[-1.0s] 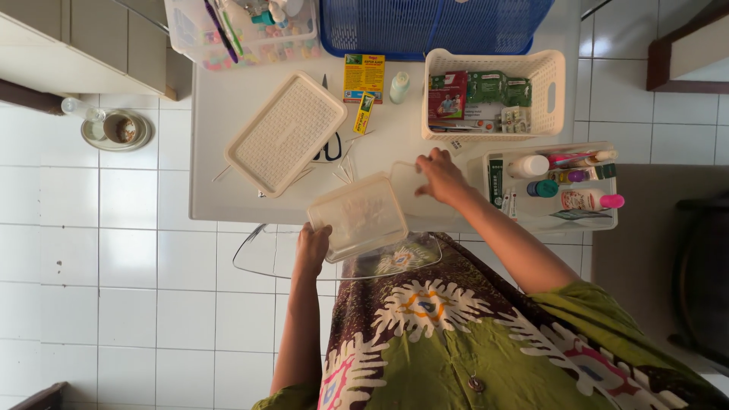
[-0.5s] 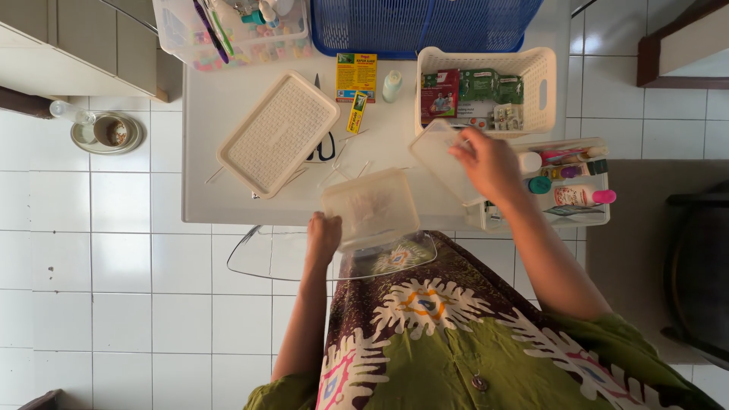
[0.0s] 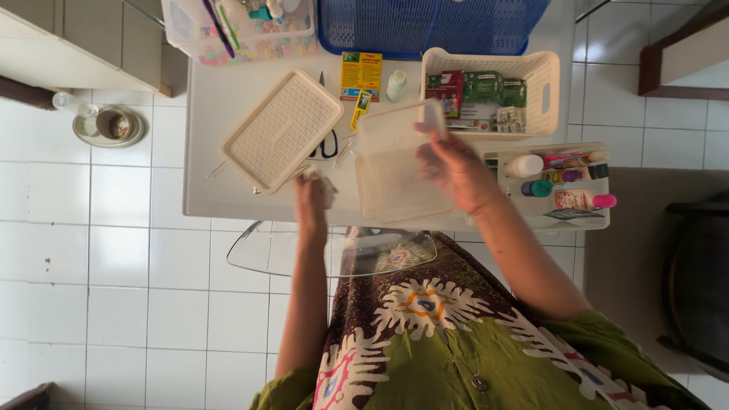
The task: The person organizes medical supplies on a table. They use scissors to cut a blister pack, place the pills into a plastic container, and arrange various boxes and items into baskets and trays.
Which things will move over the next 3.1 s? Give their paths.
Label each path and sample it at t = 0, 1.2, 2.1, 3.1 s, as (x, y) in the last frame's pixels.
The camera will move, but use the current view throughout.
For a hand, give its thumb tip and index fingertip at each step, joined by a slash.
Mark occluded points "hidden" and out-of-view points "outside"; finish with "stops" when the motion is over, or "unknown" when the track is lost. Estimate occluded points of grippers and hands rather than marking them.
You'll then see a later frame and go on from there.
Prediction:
clear plastic lid: (400, 145) (309, 198) (312, 221) (323, 223)
crumpled white tissue: (322, 188) (265, 230) (271, 197) (327, 196)
left hand: (314, 180)/(313, 168) (268, 236)/(271, 224) (271, 216)/(264, 191) (332, 218)/(332, 202)
right hand: (434, 134)/(416, 125) (322, 157)/(308, 157) (307, 203)/(295, 192) (331, 229)/(304, 188)

